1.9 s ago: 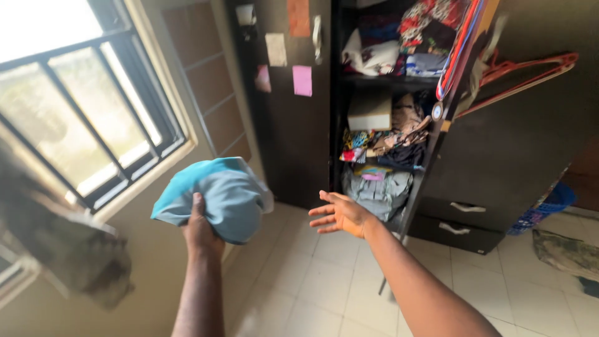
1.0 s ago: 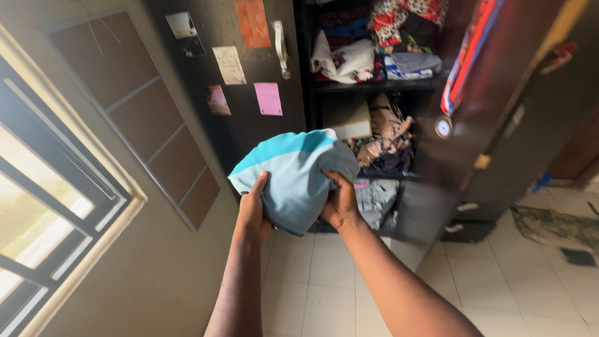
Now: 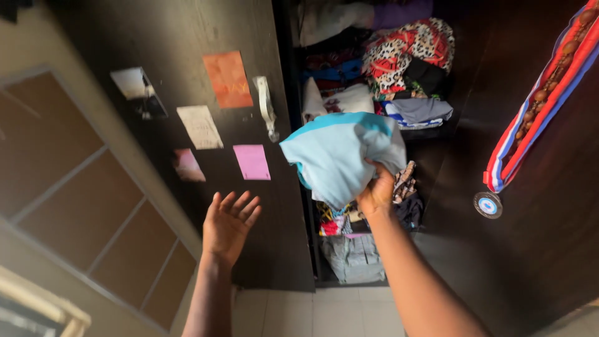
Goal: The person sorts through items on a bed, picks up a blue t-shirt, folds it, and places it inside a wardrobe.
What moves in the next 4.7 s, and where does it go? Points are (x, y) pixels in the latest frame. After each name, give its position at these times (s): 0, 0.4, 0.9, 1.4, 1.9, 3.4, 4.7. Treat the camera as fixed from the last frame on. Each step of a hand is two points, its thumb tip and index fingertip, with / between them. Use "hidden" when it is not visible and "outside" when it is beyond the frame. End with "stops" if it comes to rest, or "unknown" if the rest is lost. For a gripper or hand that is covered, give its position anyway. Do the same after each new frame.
folded pale blue and turquoise garment: (343, 156) (363, 118) (366, 54) (336, 109) (332, 101) (332, 101) hidden
left hand: (215, 195)/(236, 194) (166, 163)/(189, 162) (138, 172)/(160, 168) (141, 175)/(161, 174) (157, 163)/(176, 163) outside unknown
right hand: (372, 160)/(363, 150) (384, 124)/(383, 111) (373, 59)/(370, 47) (344, 109)/(340, 109) (337, 124)/(336, 126) (249, 240)/(247, 248) unknown

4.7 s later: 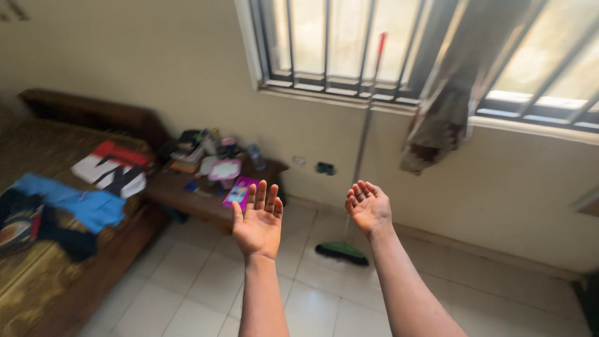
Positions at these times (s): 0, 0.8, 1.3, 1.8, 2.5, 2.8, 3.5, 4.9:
blue printed t-shirt: (75, 200) (75, 200) (75, 200) (75, 200) (75, 200) (75, 200) (75, 200) (67, 187)
left hand: (232, 202)/(253, 187) (53, 294)/(76, 268) outside/(20, 220) outside outside outside outside outside
right hand: (367, 185)/(361, 184) (199, 197)/(196, 199) (143, 172)/(140, 173) (85, 173)/(81, 176) (3, 157)/outside outside (22, 163)/(20, 166) (84, 183)/(84, 182)

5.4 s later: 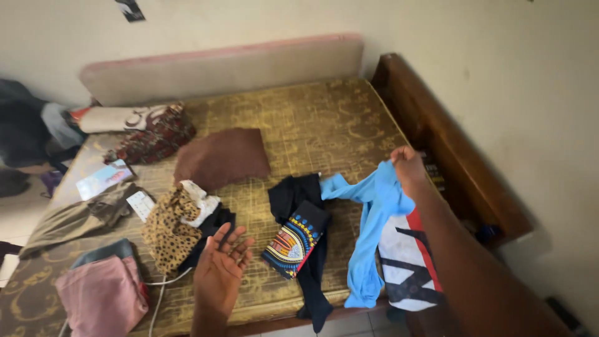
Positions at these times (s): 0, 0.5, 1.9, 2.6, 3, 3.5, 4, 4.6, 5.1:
blue printed t-shirt: (373, 215) (340, 209) outside (25, 323) outside outside outside outside outside
left hand: (208, 239)/(228, 226) (143, 268)/(167, 245) outside outside outside outside unknown
right hand: (395, 158)/(392, 155) (305, 86)/(305, 76) outside (48, 298)/(21, 282) outside outside outside outside outside

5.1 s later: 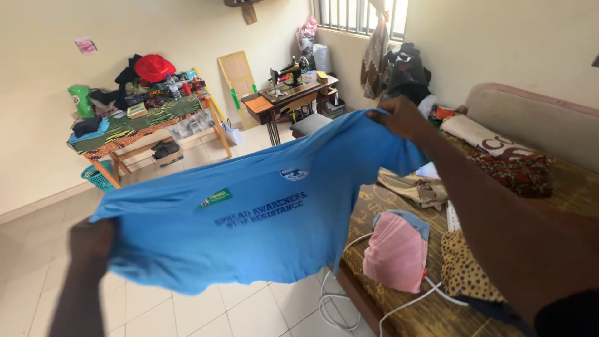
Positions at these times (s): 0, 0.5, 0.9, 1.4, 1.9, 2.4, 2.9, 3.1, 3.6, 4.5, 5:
blue printed t-shirt: (257, 215) (282, 235) (268, 278) (268, 318) (194, 314) (181, 309) (191, 268) (199, 268) (212, 280) (238, 276) (249, 260)
left hand: (111, 216)/(113, 226) (83, 283)/(94, 282) outside (189, 257)/(199, 261) (130, 249)/(146, 254) (160, 302)/(152, 293) (173, 292)/(167, 278) (108, 284)/(120, 294) (144, 288)/(139, 267) (171, 223)/(184, 237) (174, 221)/(166, 221)
right hand: (370, 115)/(377, 120) (391, 109)/(391, 115) (363, 131)/(364, 140) (205, 237)/(205, 236) (151, 281)/(131, 255) (131, 240)/(116, 245) (136, 208)/(123, 203) (201, 177)/(189, 176) (242, 192)/(250, 183) (215, 229)/(207, 213) (208, 224)/(207, 200)

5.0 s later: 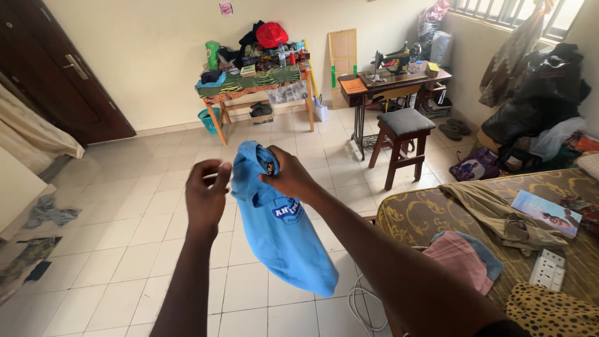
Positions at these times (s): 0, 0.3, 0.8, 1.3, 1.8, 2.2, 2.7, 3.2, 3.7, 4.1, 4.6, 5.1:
blue printed t-shirt: (279, 220) (277, 214) (259, 221) (257, 248) (278, 230) (282, 239) (310, 211) (278, 186) (263, 203) (249, 213) (212, 227) (216, 204)
left hand: (231, 166)/(227, 165) (251, 214)/(240, 200) (225, 192)/(243, 191) (242, 207)/(257, 195) (265, 185)/(274, 191) (267, 178)/(264, 175) (265, 203)/(272, 214) (243, 195)/(266, 190) (216, 204)/(244, 191) (201, 209)/(225, 198) (145, 217)/(184, 213) (110, 222)/(154, 221)
right hand: (256, 179)/(262, 159) (251, 166)/(256, 144) (261, 153)/(267, 134) (278, 192)/(283, 167) (290, 210)/(277, 189) (298, 213)/(291, 205) (318, 186)/(315, 180) (305, 170)/(294, 162) (298, 171)/(299, 172) (287, 178)/(269, 193) (227, 208)/(228, 200) (234, 188)/(233, 180)

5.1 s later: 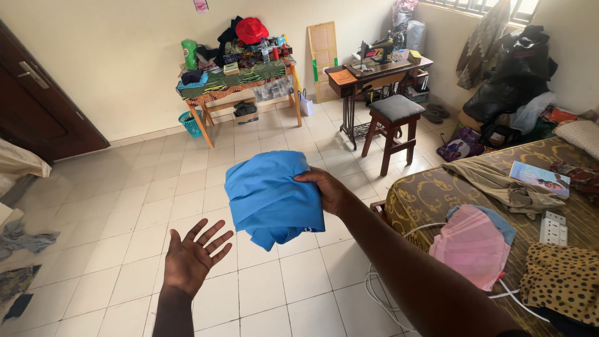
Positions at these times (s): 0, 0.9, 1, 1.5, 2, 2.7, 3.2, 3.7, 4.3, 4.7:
blue printed t-shirt: (273, 197) (267, 128) (268, 123) (261, 109) (239, 83) (218, 77) (218, 63) (226, 60) (208, 50) (199, 56)
left hand: (168, 228)/(206, 222) (184, 125)/(210, 129) (188, 121)/(213, 126) (198, 108)/(218, 114) (180, 75)/(200, 81) (170, 74)/(185, 81) (177, 60)/(188, 68) (190, 57)/(200, 63) (168, 47)/(178, 51) (158, 52)/(167, 58)
right hand: (295, 177)/(284, 171) (282, 111)/(276, 114) (280, 105)/(276, 108) (271, 90)/(269, 97) (248, 64)/(247, 71) (225, 62)/(224, 67) (223, 52)/(222, 55) (230, 48)/(229, 52) (209, 40)/(209, 42) (199, 47)/(200, 50)

